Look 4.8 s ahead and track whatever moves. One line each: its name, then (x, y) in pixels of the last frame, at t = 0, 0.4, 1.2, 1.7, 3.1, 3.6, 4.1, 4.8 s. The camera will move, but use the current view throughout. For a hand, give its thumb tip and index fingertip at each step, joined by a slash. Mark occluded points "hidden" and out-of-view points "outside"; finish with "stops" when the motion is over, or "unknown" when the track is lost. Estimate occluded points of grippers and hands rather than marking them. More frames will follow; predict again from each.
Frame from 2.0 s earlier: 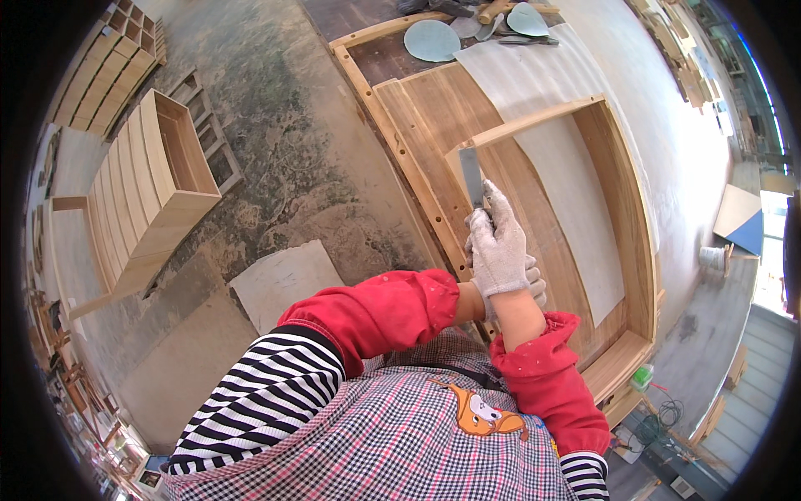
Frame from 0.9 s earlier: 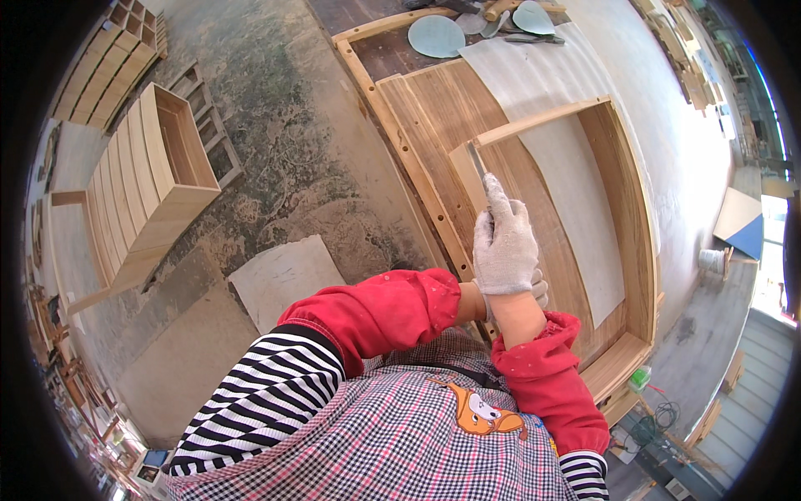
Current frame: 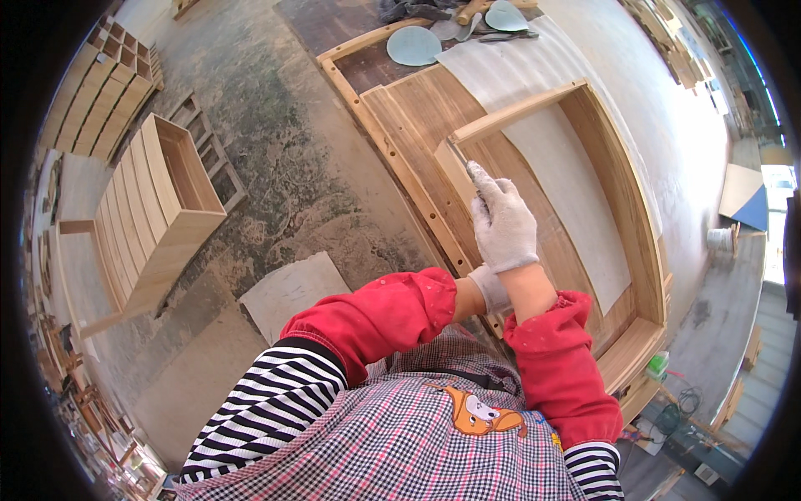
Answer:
rectangular wooden drawer frame: (559, 228) (559, 228) (559, 228) (559, 228) (570, 303) (545, 304) (625, 243) (567, 222)
wood-handled metal scraper: (469, 169) (450, 207) (593, 402) hidden hidden hidden hidden hidden
left hand: (533, 294)/(538, 287) (523, 290)/(526, 279) (529, 337)/(547, 321) (529, 337)/(546, 324) (649, 395)/(653, 370) (578, 445)/(602, 437) (666, 313)/(678, 313) (543, 337)/(527, 345)
right hand: (479, 201)/(471, 167) (463, 243)/(456, 202) (583, 400)/(594, 395) (613, 374)/(619, 364) (561, 425)/(562, 425) (547, 433)/(551, 427) (601, 380)/(616, 372) (582, 393)/(599, 384)

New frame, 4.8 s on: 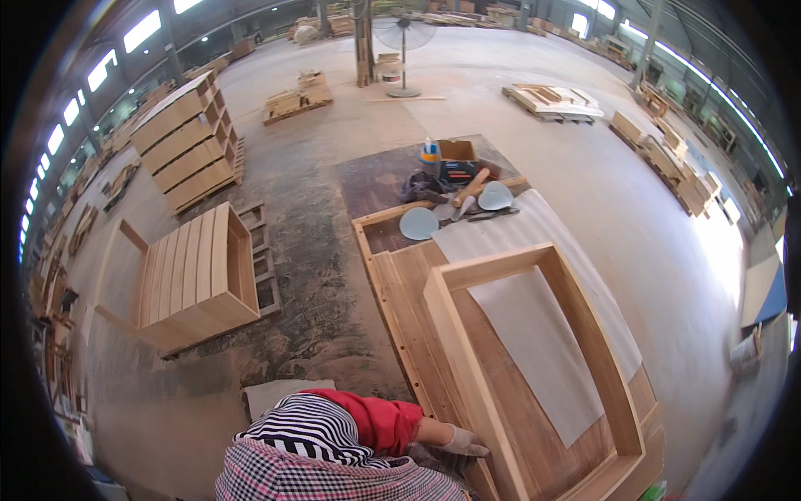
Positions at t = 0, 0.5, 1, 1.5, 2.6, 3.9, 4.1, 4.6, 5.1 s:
rectangular wooden drawer frame: (532, 369) (534, 384) (526, 399) (529, 393) (536, 412) (572, 460) (576, 466) (579, 468) (584, 472)
left hand: (486, 458)/(473, 467) (441, 289)/(440, 277) (415, 281)/(422, 282) (419, 245)/(421, 242) (405, 255)/(403, 255) (489, 488)/(509, 473) outside stops

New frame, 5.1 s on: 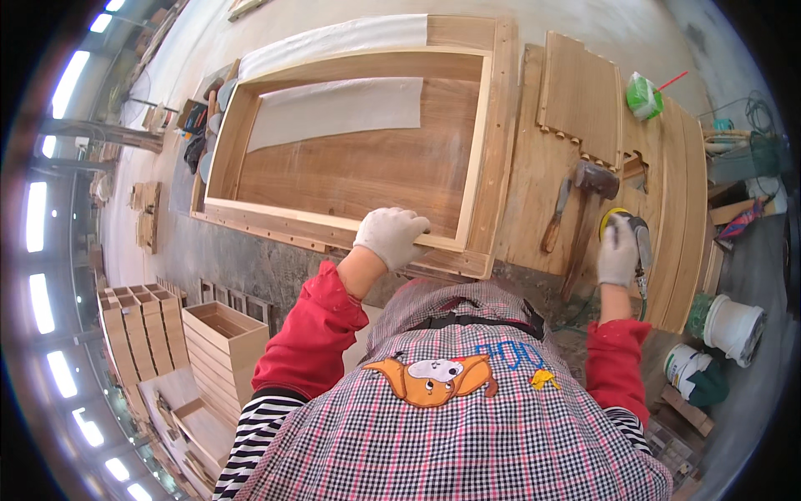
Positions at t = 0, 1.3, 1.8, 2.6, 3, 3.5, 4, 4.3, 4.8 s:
rectangular wooden drawer frame: (353, 148) (353, 148) (353, 148) (353, 148) (353, 148) (355, 145) (288, 164) (308, 151) (244, 148)
wood-handled mallet: (592, 198) (591, 196) (585, 180) (507, 165) (583, 202) stops
left hand: (424, 247)/(422, 232) (423, 252)/(432, 235) (430, 251)/(425, 234) (429, 248)/(425, 232) (429, 250)/(423, 235) (429, 250)/(424, 233) (409, 242)/(406, 232) (241, 192)/(230, 183) (212, 198)/(217, 189)
right hand: (611, 227)/(615, 216) (575, 236)/(595, 226) (567, 231)/(584, 218) (511, 213)/(513, 208) (569, 249)/(585, 239) (567, 231)/(581, 213) (476, 227)/(486, 200) (501, 240)/(513, 217) (512, 245)/(525, 228)

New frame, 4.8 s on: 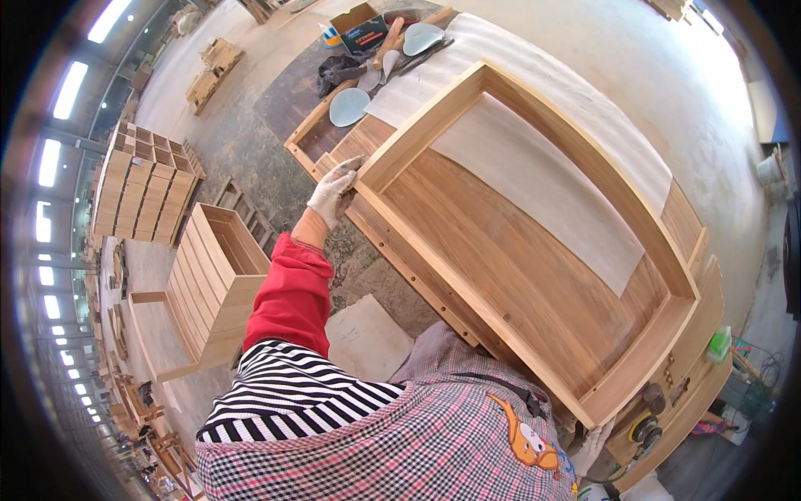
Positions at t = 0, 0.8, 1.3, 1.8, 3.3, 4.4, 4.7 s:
rectangular wooden drawer frame: (526, 232) (546, 245) (544, 252) (543, 251) (508, 224) (508, 200) (483, 203)
yellow and black pneumatic sander: (646, 430) (646, 430) (646, 430) (646, 430) (643, 430) (368, 187) (361, 189)
left hand: (355, 171)/(364, 160) (456, 61)/(459, 62) (466, 56)/(463, 62) (454, 47)/(456, 45) (336, 152)/(335, 145) (389, 177)/(391, 176) (389, 187)/(390, 180)
right hand: (604, 425)/(614, 412) (687, 309)/(689, 302) (693, 304)/(687, 297) (687, 311)/(685, 305) (639, 435)/(663, 431) (363, 193)/(360, 145) (358, 204)/(347, 164)

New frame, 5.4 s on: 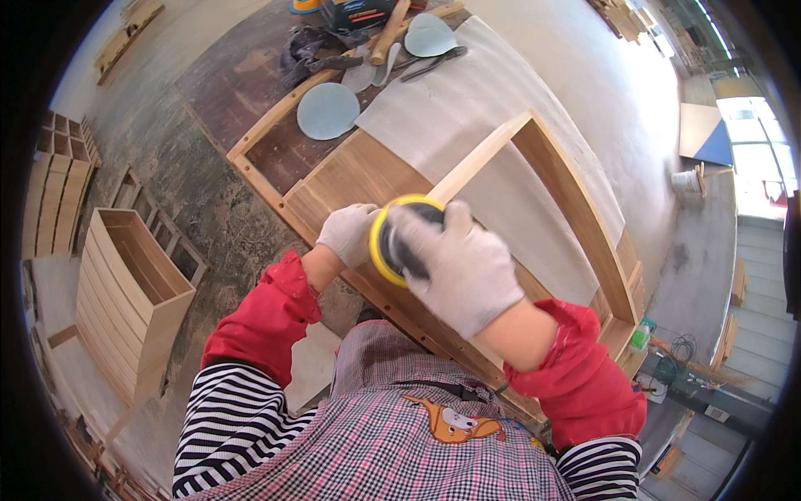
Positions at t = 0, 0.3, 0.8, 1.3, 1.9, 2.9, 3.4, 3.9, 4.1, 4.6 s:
rectangular wooden drawer frame: (513, 263) (496, 265) (497, 258) (495, 259) (518, 262) (505, 258) (501, 263) (521, 266) (570, 309) (573, 339)
yellow and black pneumatic sander: (412, 240) (515, 135) (553, 133) (544, 121) (403, 246) (555, 134) (502, 137) (443, 308) (524, 358) (574, 431)
left hand: (385, 233)/(381, 225) (392, 229)/(379, 230) (390, 231)/(377, 231) (389, 230)/(380, 228) (387, 230)/(383, 225) (392, 230)/(382, 227) (392, 226)/(382, 225) (361, 215)/(362, 207) (363, 167)/(365, 173) (502, 383)/(513, 361)
right hand: (421, 271)/(403, 215) (520, 127)/(540, 98) (558, 122)/(576, 101) (547, 112)/(566, 91) (419, 274)/(401, 225) (558, 124)/(578, 101) (502, 126)/(515, 89) (406, 307)/(396, 266) (477, 352)/(475, 318) (568, 433)/(589, 427)

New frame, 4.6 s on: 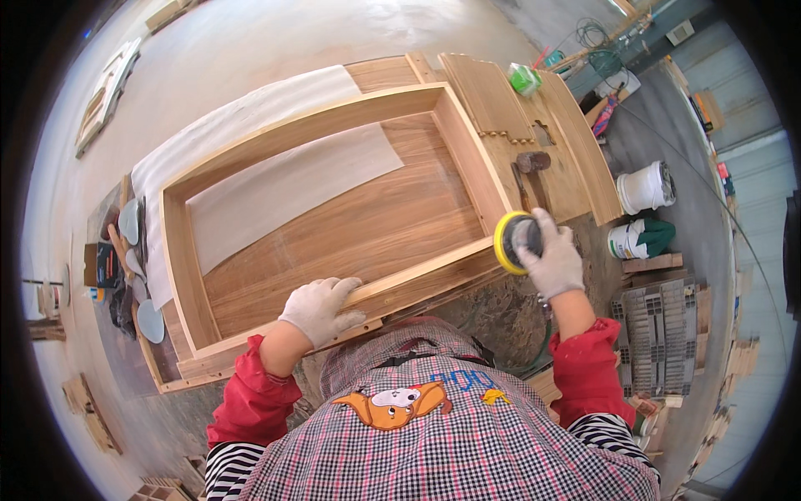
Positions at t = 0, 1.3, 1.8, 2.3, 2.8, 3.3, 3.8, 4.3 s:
rectangular wooden drawer frame: (338, 219) (327, 207) (312, 211) (284, 223) (253, 250) (217, 277) (210, 290) (213, 294)
yellow and black pneumatic sander: (521, 242) (461, 101) (454, 86) (433, 87) (276, 124) (171, 182) (170, 188) (178, 334)
left hand: (359, 316)/(353, 287) (371, 307)/(362, 292) (374, 308)/(363, 292) (254, 294)/(242, 279) (207, 333)/(188, 322) (204, 333)/(187, 320) (203, 329)/(185, 319) (186, 365)/(183, 351)
right hand: (525, 246)/(540, 211) (458, 92)/(469, 68) (450, 75)/(460, 52) (427, 79)/(434, 51) (266, 121)/(266, 86) (159, 183)/(154, 151) (158, 187)/(152, 155) (183, 336)/(158, 318)

